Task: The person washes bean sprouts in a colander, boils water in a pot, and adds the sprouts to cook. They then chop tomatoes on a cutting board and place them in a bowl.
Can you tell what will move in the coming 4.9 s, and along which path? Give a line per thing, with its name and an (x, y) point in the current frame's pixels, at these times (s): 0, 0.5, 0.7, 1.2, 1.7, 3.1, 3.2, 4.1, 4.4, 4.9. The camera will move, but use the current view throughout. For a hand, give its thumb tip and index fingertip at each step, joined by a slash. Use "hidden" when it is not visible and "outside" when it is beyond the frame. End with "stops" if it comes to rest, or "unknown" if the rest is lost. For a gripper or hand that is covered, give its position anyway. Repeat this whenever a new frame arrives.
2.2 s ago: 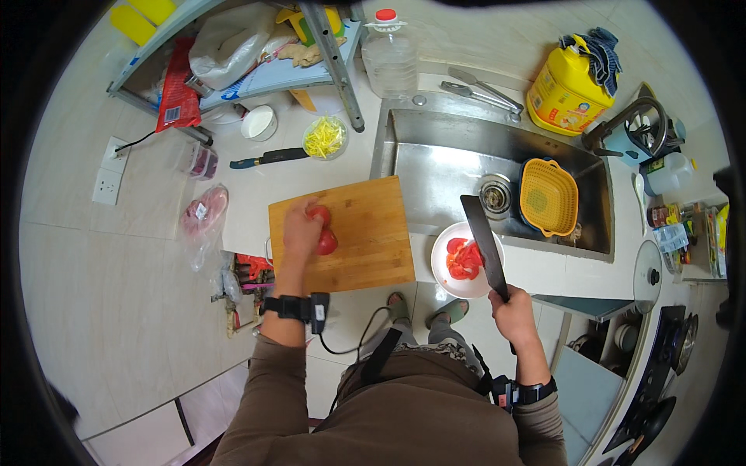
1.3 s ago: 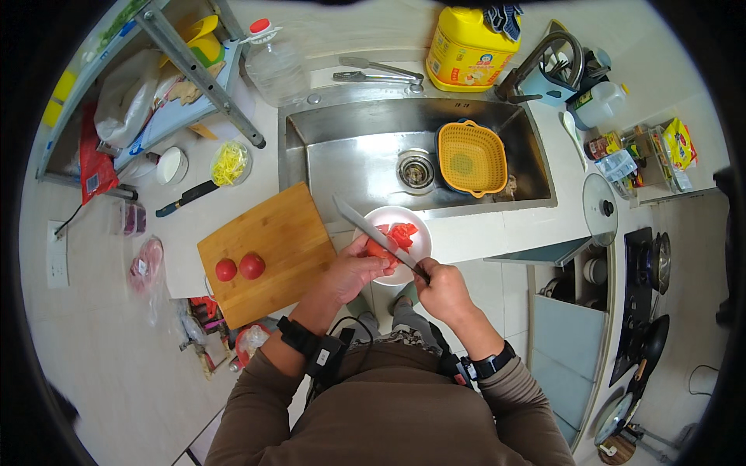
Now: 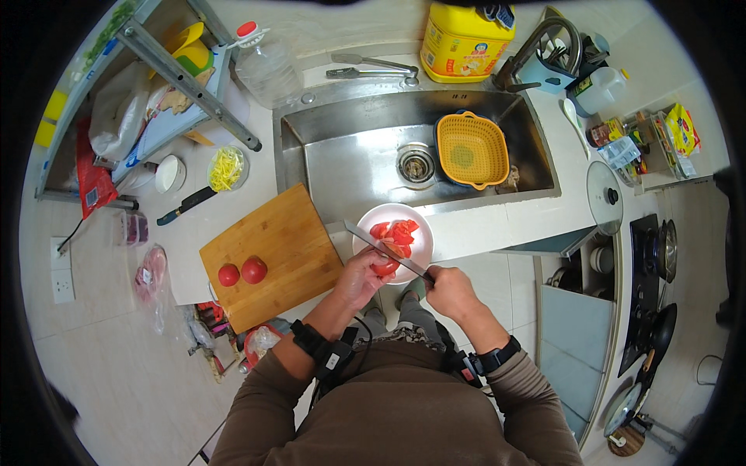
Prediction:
dark kitchen cleaver: (388, 252) (390, 232) (402, 240) (384, 255) (392, 231) (362, 256) (357, 260) (382, 244) (381, 228) (362, 253)
left hand: (381, 260)/(389, 243) (389, 262)/(401, 247) (382, 255)/(391, 240) (381, 258)/(387, 249) (396, 267)/(403, 251) (385, 250)/(394, 237) (385, 247)/(397, 234) (393, 266)/(395, 255) (398, 267)/(402, 255) (383, 255)/(390, 242)
right hand: (429, 285)/(429, 279) (418, 271)/(420, 273) (417, 273)/(418, 270) (428, 286)/(426, 276) (422, 274)/(421, 271) (409, 285)/(412, 276) (406, 287)/(409, 277) (415, 282)/(417, 280) (406, 271)/(414, 269) (407, 283)/(410, 276)

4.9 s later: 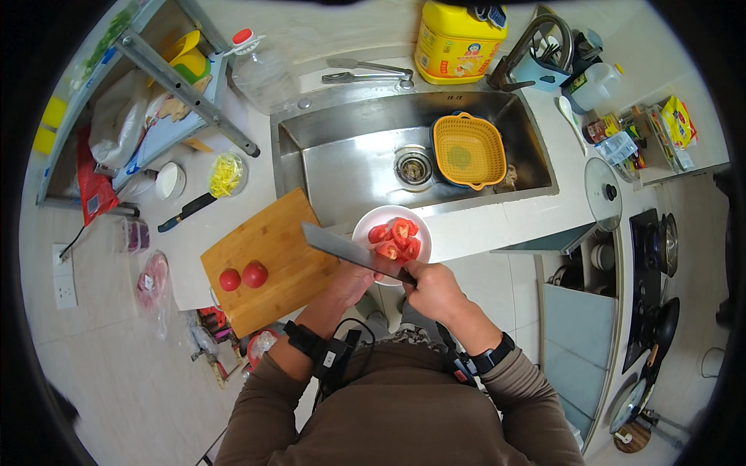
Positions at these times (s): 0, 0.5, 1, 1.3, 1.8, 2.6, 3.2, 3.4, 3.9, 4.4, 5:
dark kitchen cleaver: (361, 255) (384, 255) (386, 229) (365, 247) (379, 260) (393, 227) (394, 228) (390, 227) (363, 265) (364, 271) (371, 268)
red tomato: (254, 274) (254, 274) (254, 274) (254, 274) (254, 274) (254, 274) (255, 272) (295, 254) (384, 248) (388, 251) (383, 256)
left hand: (381, 256)/(388, 243) (378, 257)/(381, 249) (392, 265)/(394, 251) (377, 258)/(377, 243) (374, 253)/(374, 251) (392, 266)/(386, 233) (266, 280)/(252, 261) (311, 267)/(295, 238) (393, 260)/(384, 224) (397, 265)/(387, 235) (386, 258)/(388, 240)
right hand: (406, 284)/(409, 277) (427, 290)/(426, 284) (412, 270)/(415, 268) (408, 281)/(413, 276) (427, 292)/(427, 285) (417, 268)/(422, 269) (422, 270)/(426, 272) (418, 270)/(422, 271) (412, 289)/(414, 274) (417, 294)/(411, 268) (418, 292)/(416, 276)

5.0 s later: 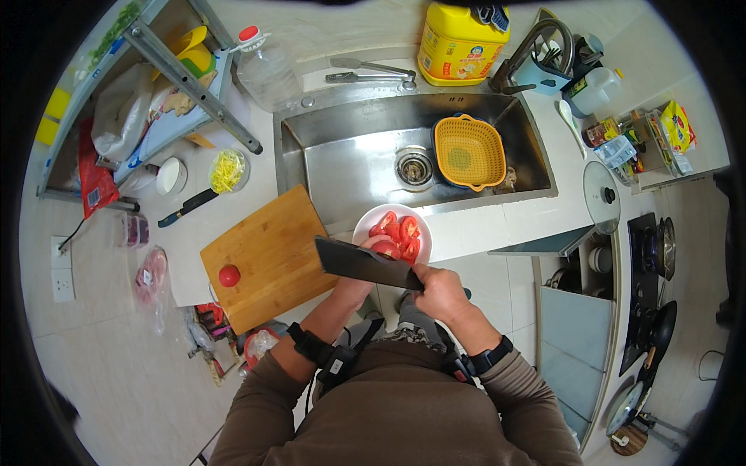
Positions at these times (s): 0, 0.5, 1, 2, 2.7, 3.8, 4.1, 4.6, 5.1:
dark kitchen cleaver: (372, 266) (386, 257) (394, 227) (371, 259) (378, 243) (368, 245) (373, 238) (404, 238) (361, 259)
left hand: (387, 256)/(389, 238) (381, 262)/(384, 245) (388, 266)/(396, 250) (373, 256)/(379, 253) (386, 260)/(391, 256) (372, 260)/(385, 247) (368, 258)/(382, 248) (387, 269)/(390, 246) (375, 249)/(382, 254)
right hand: (418, 291)/(416, 275) (423, 284)/(422, 276) (415, 269)/(414, 266) (413, 287)/(413, 279) (415, 279)/(412, 274) (409, 275)/(410, 270) (411, 275)/(411, 270) (413, 272)/(413, 266) (411, 287)/(411, 277)

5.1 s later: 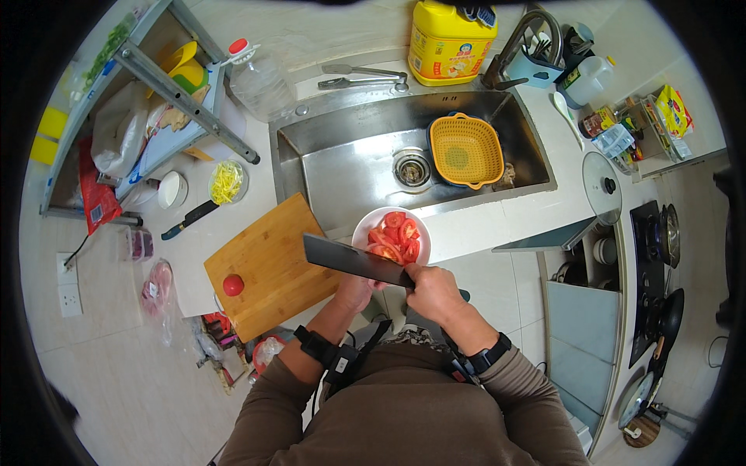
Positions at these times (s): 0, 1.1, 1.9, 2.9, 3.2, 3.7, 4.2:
dark kitchen cleaver: (361, 263) (373, 239) (369, 252) (375, 240) (385, 230) (366, 251) (381, 252)
red tomato: (380, 255) (389, 266) (378, 257) (390, 268) (393, 267) (381, 253) (377, 259)
left hand: (374, 252)/(381, 257) (387, 264)/(391, 260) (376, 255)/(376, 235) (392, 267)/(393, 260) (396, 279)/(400, 264) (385, 257)/(387, 240) (375, 257)/(375, 251)

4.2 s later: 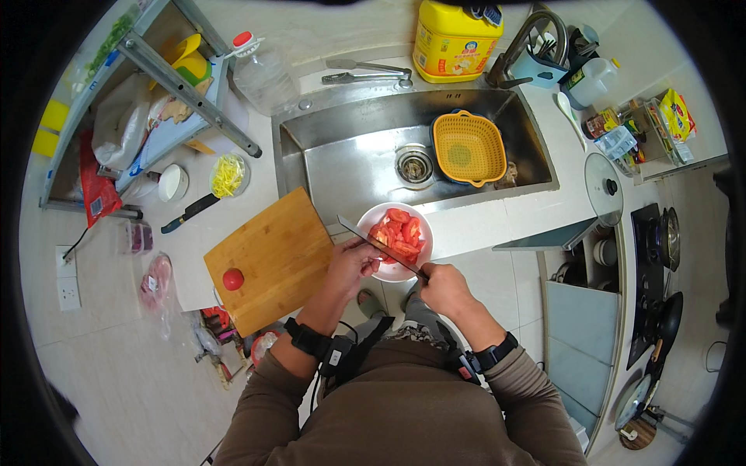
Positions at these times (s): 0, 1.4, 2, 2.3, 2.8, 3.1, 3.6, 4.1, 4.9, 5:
dark kitchen cleaver: (382, 248) (395, 219) (374, 236) (385, 233) (376, 255) (378, 255) (372, 238) (385, 217) (410, 205) (403, 206)
red tomato: (379, 255) (375, 245) (380, 256) (390, 258) (385, 244) (388, 247) (396, 255) (385, 248) hidden hidden
left hand: (376, 253)/(377, 246) (376, 246)/(380, 230) (374, 243)/(381, 240) (389, 252)/(391, 243) (376, 236)/(385, 229) (380, 237)/(391, 231) (391, 259)/(393, 250) (384, 259)/(382, 234) (246, 272)/(231, 261) (245, 277)/(230, 264)
right hand: (421, 280)/(422, 277) (414, 265)/(415, 265) (408, 277)/(412, 275) (407, 265)/(411, 262) (421, 286)/(421, 276) (424, 288)/(424, 278) (411, 274)/(413, 270) (408, 261)/(409, 258) (421, 255)/(424, 265) (417, 256)/(420, 265)

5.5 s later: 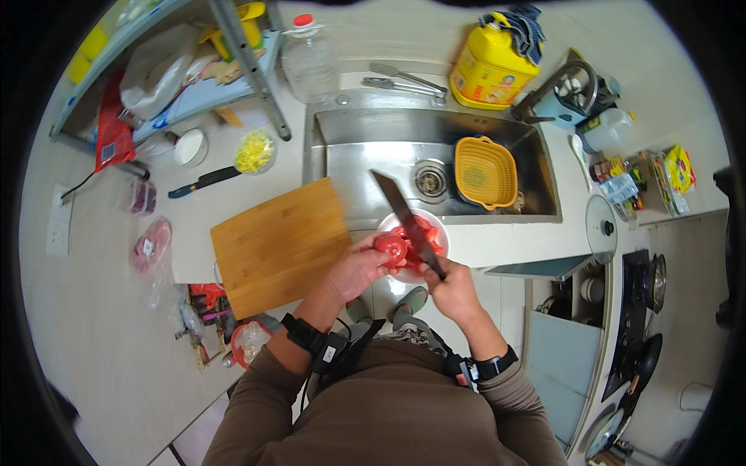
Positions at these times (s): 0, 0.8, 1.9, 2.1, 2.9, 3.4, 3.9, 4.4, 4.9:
dark kitchen cleaver: (409, 224) (392, 262) (388, 247) (369, 267) (398, 235) (377, 255) (390, 259) (390, 239) (377, 252)
small red tomato: (390, 248) (406, 248) (407, 252) (406, 252) (414, 266) (405, 251) (409, 254) (412, 259) (406, 248)
left hand: (381, 249)/(394, 235) (394, 247)/(403, 242) (398, 255)/(406, 240) (399, 255)/(409, 240) (408, 275)/(416, 260) (401, 255)/(402, 241) (396, 254)/(403, 253) (411, 270)/(413, 259) (404, 256)/(403, 236)
right hand: (424, 270)/(424, 268) (435, 291)/(431, 275) (425, 283)/(425, 275) (420, 292)/(422, 282) (420, 279)/(423, 280) (420, 287)/(422, 282) (431, 293)/(430, 286) (419, 281)/(420, 278) (420, 283)/(420, 277)

